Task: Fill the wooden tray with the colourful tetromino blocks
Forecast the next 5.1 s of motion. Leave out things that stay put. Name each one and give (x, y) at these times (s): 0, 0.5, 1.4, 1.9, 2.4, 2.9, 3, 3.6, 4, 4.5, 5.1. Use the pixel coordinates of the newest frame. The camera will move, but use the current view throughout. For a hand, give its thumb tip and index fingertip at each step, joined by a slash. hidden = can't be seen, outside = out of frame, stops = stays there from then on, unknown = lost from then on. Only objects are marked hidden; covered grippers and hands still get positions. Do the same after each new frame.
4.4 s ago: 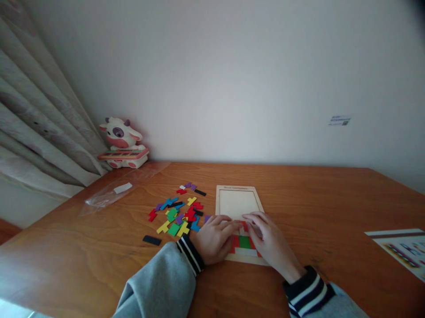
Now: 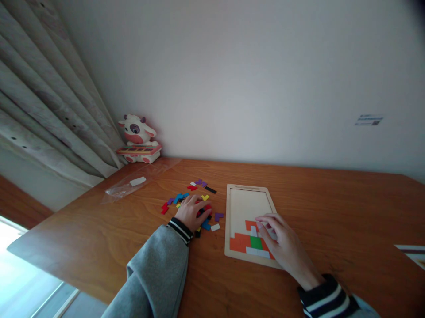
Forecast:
red zigzag block: (203, 210) (203, 210) (203, 210) (203, 210) (205, 213) (208, 212) (208, 212) (208, 211) (206, 209) (208, 206) (226, 205)
left hand: (210, 210)/(211, 204) (216, 219)/(216, 208) (204, 203)/(207, 200) (200, 202)/(207, 198) (200, 200)/(205, 196) (201, 200)/(205, 196) (201, 200)/(205, 196) (200, 201)/(205, 197) (200, 201)/(205, 197) (200, 201)/(205, 197) (207, 201)/(210, 195)
right hand: (260, 224)/(256, 222) (259, 225)/(255, 223) (217, 211)/(214, 206) (211, 213)/(207, 208) (210, 213)/(211, 209) (210, 211)/(212, 207) (210, 210)/(213, 206) (208, 208)/(212, 204) (209, 212)/(209, 206) (206, 210)/(207, 206) (231, 203)/(228, 205)

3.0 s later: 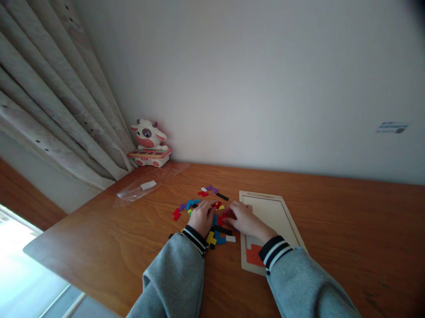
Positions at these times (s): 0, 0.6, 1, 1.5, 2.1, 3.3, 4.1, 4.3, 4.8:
red zigzag block: (222, 220) (223, 219) (220, 217) (222, 214) (242, 214) (300, 241) (300, 251) (299, 253) (299, 255)
red zigzag block: (217, 205) (217, 205) (217, 206) (217, 206) (223, 204) (251, 223) (252, 224) (252, 224) (250, 220)
left hand: (214, 207)/(218, 203) (213, 208)/(218, 204) (213, 208)/(218, 204) (213, 208)/(218, 204) (222, 209)/(225, 203) (249, 225)/(252, 216) (249, 226)/(253, 223) (249, 225)/(253, 221) (248, 220)/(251, 217)
right hand: (223, 218)/(225, 214) (221, 215)/(225, 211) (222, 220)/(222, 213) (219, 218)/(219, 213) (248, 212)/(244, 214) (299, 236)/(297, 241) (297, 246)/(302, 251) (298, 242)/(303, 252) (299, 235)/(301, 248)

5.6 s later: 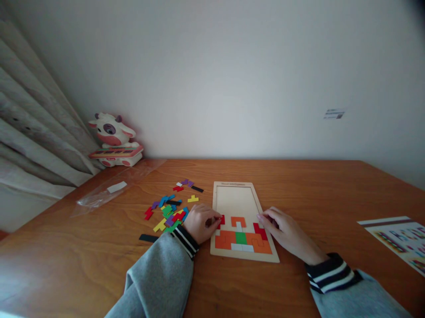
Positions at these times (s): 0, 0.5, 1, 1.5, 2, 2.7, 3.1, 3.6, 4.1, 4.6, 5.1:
red zigzag block: (221, 221) (221, 226) (220, 228) (220, 229) (220, 227) (219, 231) (216, 229) stops
left hand: (220, 220)/(222, 219) (222, 227)/(224, 224) (223, 233)/(225, 226) (223, 236)/(226, 227) (222, 230)/(226, 226) (221, 235)/(228, 224) (228, 273)/(231, 231) (227, 262)/(230, 229) (224, 236)/(222, 213) (195, 210)/(193, 209) (189, 220)/(197, 205)
right hand: (260, 217)/(263, 225) (259, 217)/(263, 226) (259, 218)/(263, 227) (259, 218)/(263, 227) (239, 252)/(228, 236) (233, 266)/(222, 244) (256, 250)/(250, 218) (256, 257)/(248, 223) (255, 247)/(249, 219) (265, 214)/(263, 201) (272, 207)/(272, 200)

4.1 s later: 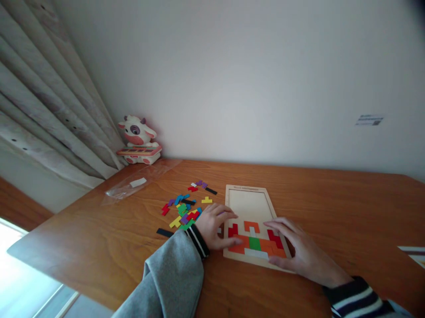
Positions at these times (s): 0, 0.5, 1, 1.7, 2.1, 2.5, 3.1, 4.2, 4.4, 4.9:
blue L-shaped block: hidden (207, 232) (207, 232) (207, 232) (205, 231) hidden hidden (214, 201) (212, 199) (242, 201)
blue L-shaped block: hidden hidden (202, 219) (200, 211) (198, 206) (195, 201) (198, 202) (205, 201) (203, 199) (221, 214)
black straight block: hidden (212, 225) (212, 225) (212, 225) (204, 227) (202, 233) hidden (219, 222) (206, 240) (206, 240)
left hand: (238, 240)/(237, 217) (209, 211)/(207, 210) (203, 220)/(211, 206) (201, 211)/(205, 206) (201, 204)/(203, 204) (200, 199)/(203, 199) (202, 200)/(205, 198) (211, 201)/(208, 198) (209, 199)/(207, 196) (223, 213)/(221, 210)
right hand: (271, 256)/(264, 226) (283, 223)/(281, 210) (291, 216)/(291, 209) (228, 242)/(223, 232) (207, 236)/(200, 226) (202, 237)/(197, 227) (205, 229)/(198, 223) (222, 205)/(216, 205) (212, 212)/(209, 204) (247, 207)/(243, 205)

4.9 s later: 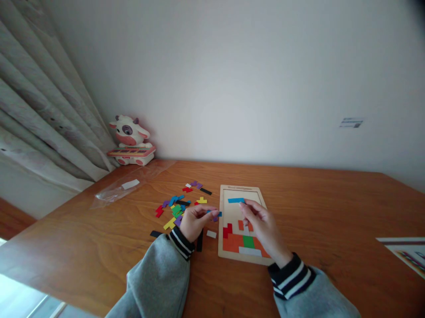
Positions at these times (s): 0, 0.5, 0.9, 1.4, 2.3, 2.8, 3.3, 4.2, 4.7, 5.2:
blue L-shaped block: (236, 201) (269, 212) (261, 222) (256, 233) (255, 233) (254, 234) (253, 235) (256, 234) (258, 233) (260, 233)
blue L-shaped block: (216, 214) (219, 210) (220, 213) (222, 214) (225, 216) (227, 222) (227, 224) (232, 227) (231, 227) (227, 219)
left hand: (219, 213)/(216, 210) (222, 214)/(220, 211) (225, 218)/(222, 215) (226, 218)/(223, 215) (226, 221)/(225, 217) (227, 225)/(227, 223) (228, 227)/(228, 225) (227, 231)/(234, 224) (227, 233)/(234, 225) (225, 224)/(228, 216)
right hand: (242, 207)/(238, 205) (278, 213)/(271, 211) (266, 219)/(263, 213) (258, 228)/(255, 225) (259, 225)/(255, 225) (253, 237)/(243, 228) (250, 239)/(243, 231) (250, 238)/(243, 234) (257, 229)/(249, 222) (273, 217)/(266, 210)

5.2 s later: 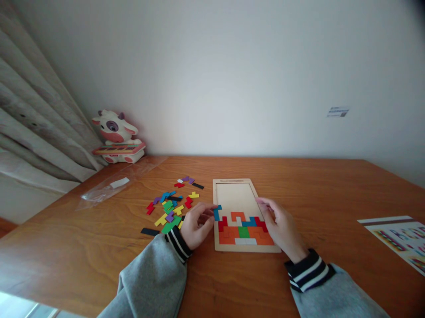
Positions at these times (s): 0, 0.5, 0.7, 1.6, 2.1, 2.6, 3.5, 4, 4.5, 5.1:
blue L-shaped block: (250, 223) (250, 223) (248, 224) (248, 225) (249, 227) (248, 227) (254, 210) (267, 204) (262, 206) (260, 207)
blue L-shaped block: (217, 212) (213, 207) (214, 209) (216, 212) (217, 212) (217, 213) (216, 213) (208, 213) stops
left hand: (215, 217)/(218, 209) (210, 212)/(213, 207) (211, 212)/(214, 208) (212, 215)/(217, 212) (213, 215)/(217, 212) (213, 217)/(217, 213) (214, 216)/(217, 209) (206, 212)/(206, 210) (201, 216)/(211, 207) (203, 215)/(202, 210)
right hand: (262, 207)/(256, 201) (254, 214)/(248, 207) (252, 220)/(249, 215) (252, 225)/(250, 217) (253, 226)/(250, 219) (250, 228)/(249, 219) (258, 212)/(256, 207) (266, 205)/(267, 205) (262, 210)/(262, 207) (259, 211)/(259, 208)

